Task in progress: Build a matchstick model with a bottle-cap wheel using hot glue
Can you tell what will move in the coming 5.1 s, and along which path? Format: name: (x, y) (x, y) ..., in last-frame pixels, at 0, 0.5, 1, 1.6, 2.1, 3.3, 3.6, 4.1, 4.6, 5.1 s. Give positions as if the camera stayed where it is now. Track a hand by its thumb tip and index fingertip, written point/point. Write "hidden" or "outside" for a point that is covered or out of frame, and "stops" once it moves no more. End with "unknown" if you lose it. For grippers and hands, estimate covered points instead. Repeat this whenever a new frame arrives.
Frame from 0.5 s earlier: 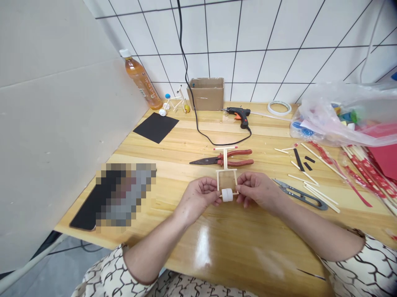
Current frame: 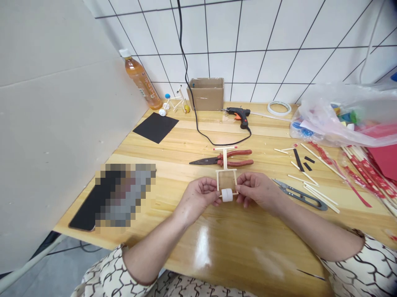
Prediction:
white bottle-cap wheel with stick axle: (227, 195) (227, 195) (235, 197) (232, 196) (237, 185) (242, 193) (241, 192) (237, 186) (233, 182) (222, 170)
red-handled long-nose pliers: (220, 159) (220, 159) (220, 159) (220, 159) (220, 159) (227, 161) (225, 162) (224, 163) (233, 166) (249, 179)
left hand: (227, 193)/(220, 187) (225, 191)/(218, 185) (222, 191)/(215, 184) (238, 210)/(235, 190) (238, 193)/(241, 184) (242, 199)/(245, 195) (243, 201)/(252, 190) (243, 193)/(247, 184) (240, 188)/(241, 178) (229, 173)/(225, 167)
right hand: (232, 189)/(238, 187) (235, 197)/(236, 186) (243, 195)/(241, 183) (244, 196)/(240, 183) (247, 166)/(240, 162) (248, 167)/(246, 169) (243, 169)/(244, 172) (237, 170)/(242, 173) (245, 174)/(250, 179) (266, 189)/(256, 185)

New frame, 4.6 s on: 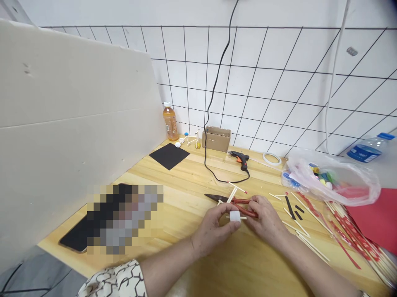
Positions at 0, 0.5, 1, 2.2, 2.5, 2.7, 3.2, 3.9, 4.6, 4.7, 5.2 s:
white bottle-cap wheel with stick axle: (235, 216) (225, 204) (225, 201) (234, 208) (236, 211) (237, 212) (238, 214) (234, 208) stops
red-handled long-nose pliers: (233, 203) (247, 218) (265, 218) (256, 229) (258, 229) (260, 228) (262, 233) (262, 229) (273, 220) (272, 220) (262, 224)
left hand: (241, 222)/(241, 214) (232, 207)/(228, 202) (233, 204)/(229, 201) (243, 209)/(239, 209) (244, 213)/(244, 208) (244, 216)/(246, 205) (244, 219)/(246, 209) (240, 213)/(239, 205) (238, 212)/(237, 203) (239, 213)/(237, 203) (240, 215)/(233, 203)
right hand: (244, 212)/(248, 218) (262, 231)/(253, 226) (277, 250)/(259, 232) (269, 263)/(257, 232) (266, 259)/(255, 231) (270, 258)/(256, 230) (271, 263)/(254, 234) (268, 261)/(259, 232) (284, 255)/(271, 227) (285, 257)/(271, 228) (274, 263)/(263, 232)

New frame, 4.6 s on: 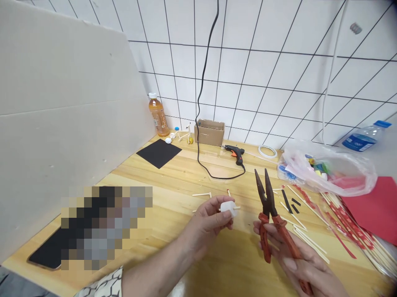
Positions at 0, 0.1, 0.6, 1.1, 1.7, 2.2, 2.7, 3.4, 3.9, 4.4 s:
white bottle-cap wheel with stick axle: (228, 208) (227, 208) (225, 208) (224, 208) (227, 213) (227, 214) (225, 210) (228, 212) (229, 214) (230, 216)
red-handled long-nose pliers: (272, 220) (271, 221) (261, 225) (256, 229) stops
left hand: (233, 214)/(233, 203) (234, 216)/(233, 203) (235, 217)/(228, 203) (236, 215)/(226, 206) (239, 220)/(228, 211) (239, 221)/(228, 212) (234, 211)/(226, 210) (232, 207)/(230, 215) stops
right hand: (284, 257)/(269, 227) (285, 259)/(270, 228) (274, 265)/(261, 231) (265, 270)/(257, 236) (262, 268)/(253, 235) (262, 268)/(252, 236) (264, 269)/(254, 236) (261, 268)/(251, 237) stops

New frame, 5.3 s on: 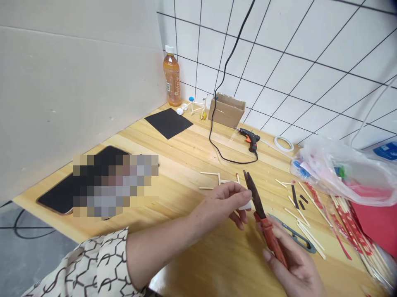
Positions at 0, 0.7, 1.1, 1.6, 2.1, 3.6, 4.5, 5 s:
white bottle-cap wheel with stick axle: (247, 204) (249, 209) (263, 212) (261, 205) (254, 205) (258, 211) (260, 210) (263, 217)
red-handled long-nose pliers: (263, 221) (271, 232) (282, 237) (281, 229) (280, 206) stops
left hand: (254, 194)/(250, 200) (266, 214)/(266, 209) (284, 219)/(282, 213) (280, 211)/(274, 207) (270, 223)/(267, 203) (263, 227)/(252, 206) (260, 223)/(258, 201) (257, 225)/(270, 209)
right hand: (264, 249)/(260, 226) (264, 248)/(261, 217) (276, 257)/(269, 223) (275, 250)/(268, 223) (275, 223)/(278, 206) (263, 223)/(259, 234) (261, 221)/(257, 234) (262, 224)/(259, 238)

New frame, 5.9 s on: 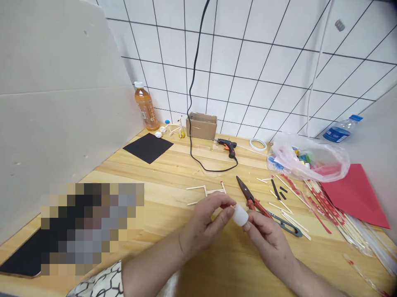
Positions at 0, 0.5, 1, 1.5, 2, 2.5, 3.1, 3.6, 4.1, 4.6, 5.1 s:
white bottle-cap wheel with stick axle: (240, 215) (240, 211) (243, 218) (243, 220) (237, 209) (234, 214) (219, 227) (217, 229) stops
wooden stick fork frame with handlebar: (207, 191) (207, 191) (207, 191) (207, 191) (207, 191) (207, 191) (206, 195) (207, 197) (213, 195) (229, 204) (226, 209)
left hand: (233, 212)/(237, 206) (236, 206)/(232, 210) (234, 216)/(235, 222) (234, 218)/(233, 225) (231, 207)/(228, 214) (212, 190)/(213, 197) (191, 193)/(193, 198) (194, 197)/(196, 199) (203, 198)/(202, 198) (219, 209)/(217, 206) (212, 216)/(213, 216)
right hand: (245, 221)/(246, 234) (241, 225)/(245, 203) (241, 226)/(235, 213) (241, 230)/(236, 220) (249, 216)/(245, 214) (239, 213)/(238, 219) (228, 226)/(226, 232) (227, 229)/(224, 232) (228, 218)/(227, 217) (229, 215)/(231, 217) (230, 217)/(231, 221)

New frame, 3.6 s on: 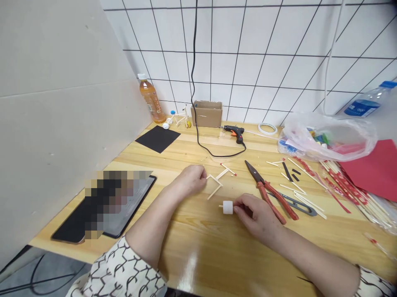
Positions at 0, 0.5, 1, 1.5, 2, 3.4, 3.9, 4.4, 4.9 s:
wooden stick fork frame with handlebar: (216, 179) (222, 177) (239, 184) (236, 189) (231, 190) (231, 188) (231, 188) (230, 187) (233, 186)
left hand: (203, 180)/(206, 182) (212, 180)/(211, 180) (228, 188)/(226, 186) (222, 195)/(223, 195) (225, 206)/(220, 200) (229, 211)/(229, 203) (230, 210)/(230, 204) (229, 210)/(226, 202) (224, 201)/(226, 202)
right hand: (237, 208)/(235, 211) (238, 198)/(236, 197) (238, 194)/(241, 196) (239, 196)/(240, 200) (238, 197)/(237, 198) (240, 198)/(237, 195) (240, 199)/(238, 193) (237, 203)/(238, 194) (237, 203)/(239, 195)

